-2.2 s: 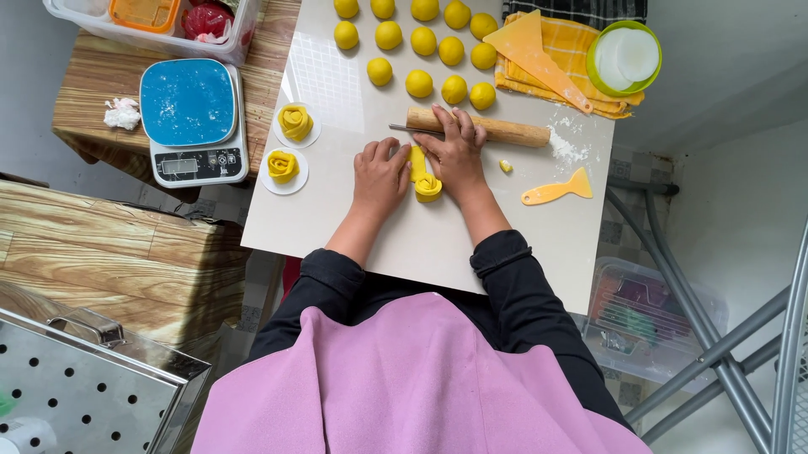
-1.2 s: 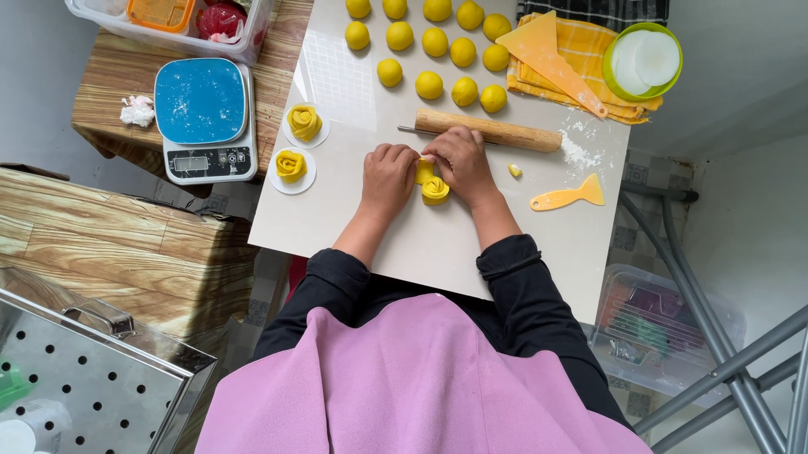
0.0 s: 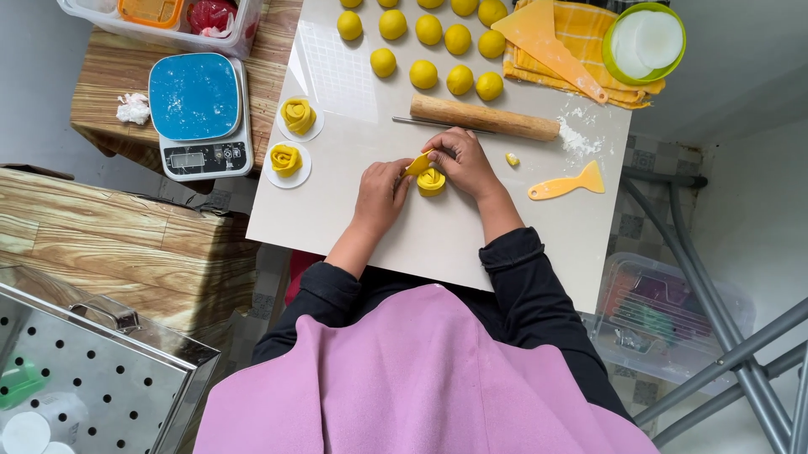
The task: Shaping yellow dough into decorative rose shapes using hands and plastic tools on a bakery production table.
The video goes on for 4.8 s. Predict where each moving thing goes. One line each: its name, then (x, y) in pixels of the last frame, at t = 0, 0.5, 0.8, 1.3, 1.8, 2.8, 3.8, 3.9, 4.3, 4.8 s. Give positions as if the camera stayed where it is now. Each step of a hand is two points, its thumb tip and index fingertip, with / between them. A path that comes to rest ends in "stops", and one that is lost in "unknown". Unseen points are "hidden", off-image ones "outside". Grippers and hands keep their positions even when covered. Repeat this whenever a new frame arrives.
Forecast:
left hand: (409, 175)/(409, 163) (412, 187)/(412, 172) (403, 185)/(403, 171) (416, 192)/(416, 186) (426, 209)/(422, 191) (431, 204)/(413, 168) (431, 198)/(417, 171) stops
right hand: (425, 152)/(426, 152) (426, 153)/(426, 153) (425, 156)/(426, 157) (425, 155)/(424, 156) (427, 156)/(430, 154) (434, 160)/(434, 157) (442, 173)/(437, 162) (441, 174)/(438, 165) stops

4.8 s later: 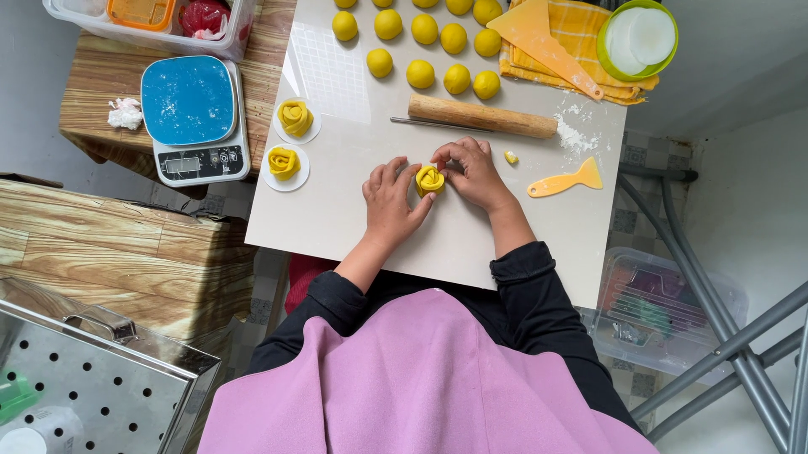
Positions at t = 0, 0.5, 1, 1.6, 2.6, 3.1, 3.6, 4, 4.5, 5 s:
right hand: (436, 174)/(435, 163) (438, 169)/(441, 172) (436, 172)/(440, 169) (438, 170)/(440, 168) (438, 167)/(445, 170) (437, 167)/(441, 173) (442, 166)/(441, 170) (450, 163)/(440, 175) (452, 162)/(441, 174) (479, 162)/(468, 159)

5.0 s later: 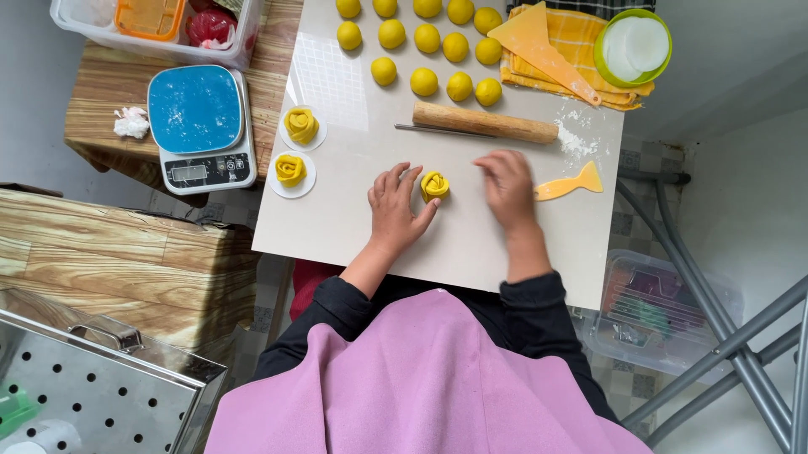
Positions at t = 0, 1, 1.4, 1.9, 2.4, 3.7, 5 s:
small orange plastic scraper: (569, 184) (541, 208) (525, 200) (567, 203) (571, 197) stops
round white paper liner: hidden hidden hidden hidden hidden (654, 41) (694, 20)
right hand: (485, 166)/(474, 164) (537, 208)/(539, 195) (520, 197)/(530, 193) (572, 189)/(611, 167) (653, 91)/(658, 88) (637, 63)/(647, 64) (702, 52)/(687, 64)

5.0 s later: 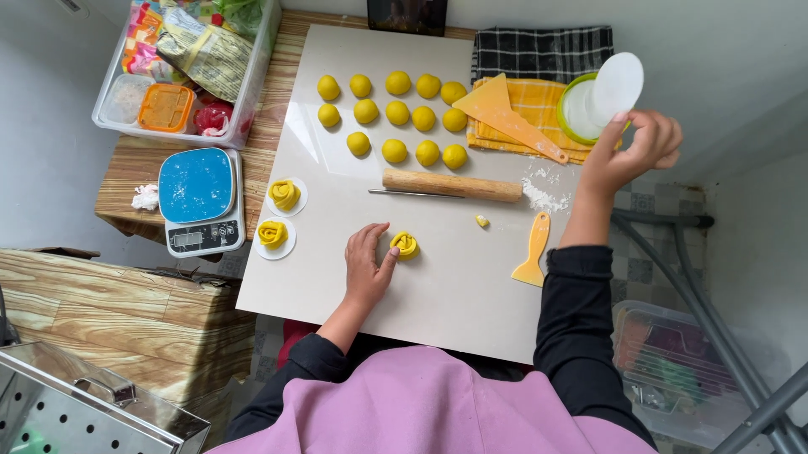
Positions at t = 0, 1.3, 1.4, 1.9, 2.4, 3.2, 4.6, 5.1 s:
yellow dough rose: (404, 245) (404, 245) (404, 245) (404, 245) (404, 245) (398, 241) (390, 248) (385, 252)
small orange plastic scraper: (535, 251) (532, 266) (530, 269) (512, 266) (467, 245) (423, 236) (419, 240) (415, 245)
round white paper liner: (617, 86) (357, 248) (356, 248) (355, 248) (356, 246) (356, 244) stops
left hand: (396, 248)/(389, 227) (361, 251)/(350, 230) (360, 252)/(349, 231) (361, 252)/(353, 232) (361, 250)/(354, 231) (365, 255)/(360, 230) (401, 262)/(381, 228) (398, 263)/(380, 234)
right hand: (629, 114)/(622, 124) (531, 275)/(548, 251) (528, 279)/(552, 251) (505, 263)/(513, 254) (463, 243)/(471, 235) (416, 236)/(423, 230) (411, 240)/(412, 234) (408, 245)/(409, 239)

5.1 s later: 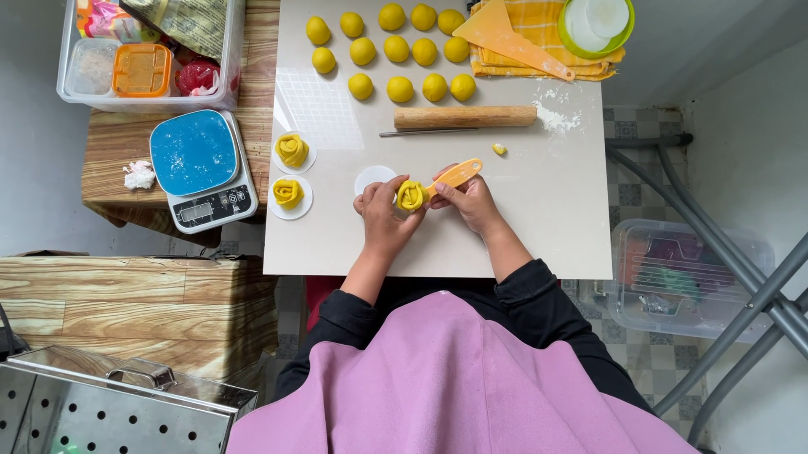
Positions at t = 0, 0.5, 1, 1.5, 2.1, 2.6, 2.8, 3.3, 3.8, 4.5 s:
yellow dough rose: (410, 195) (368, 187) (369, 187) (359, 183) (370, 185) stops
small orange plastic scraper: (441, 184) (450, 173) (439, 174) (422, 174) (422, 174) (422, 174) (423, 173) (423, 173) (432, 169) (426, 173)
left hand: (427, 204)/(405, 177) (388, 191)/(359, 173) (383, 189)/(358, 174) (373, 185)/(347, 169) (379, 189)/(360, 174) (384, 190)/(367, 172) (386, 192)/(368, 173) (387, 193)/(367, 173) (389, 227)/(359, 202) (392, 228)/(369, 206)
right hand: (434, 184)/(433, 180) (446, 173)/(446, 168) (433, 176)/(440, 163) (418, 177)/(421, 166) (418, 175)/(421, 164) (418, 176)/(421, 164) (418, 176)/(421, 163) (418, 175)/(421, 162) (426, 170)/(429, 158) (425, 176)/(425, 163)

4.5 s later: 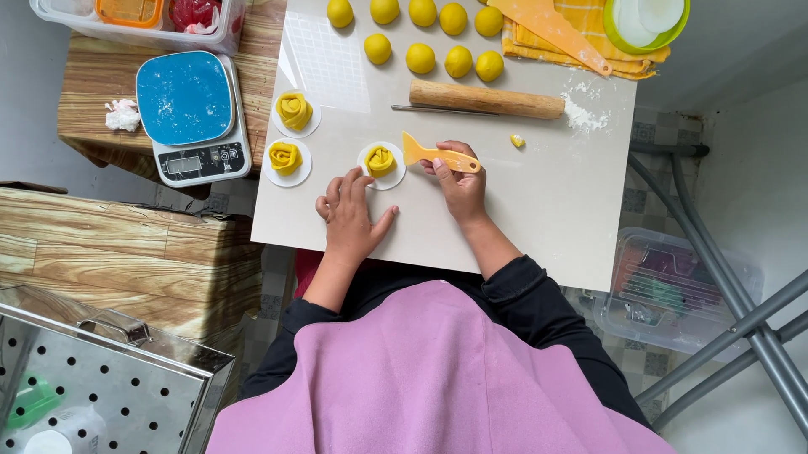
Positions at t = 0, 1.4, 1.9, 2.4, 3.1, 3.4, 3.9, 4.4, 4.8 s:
yellow dough rose: (380, 160) (379, 162) (381, 163) (376, 137) (305, 51) (295, 53) (300, 58) stops
round white paper liner: (381, 165) (380, 167) (382, 165) (376, 141) (305, 57) (296, 60) (301, 64) stops
left hand: (394, 209)/(371, 182) (386, 177)/(372, 153) (404, 227)/(380, 190) (424, 219)/(387, 165) (383, 98)/(328, 71) (380, 92)/(321, 72) (382, 101)/(325, 79) (379, 107)/(331, 83) (382, 114)/(350, 89)

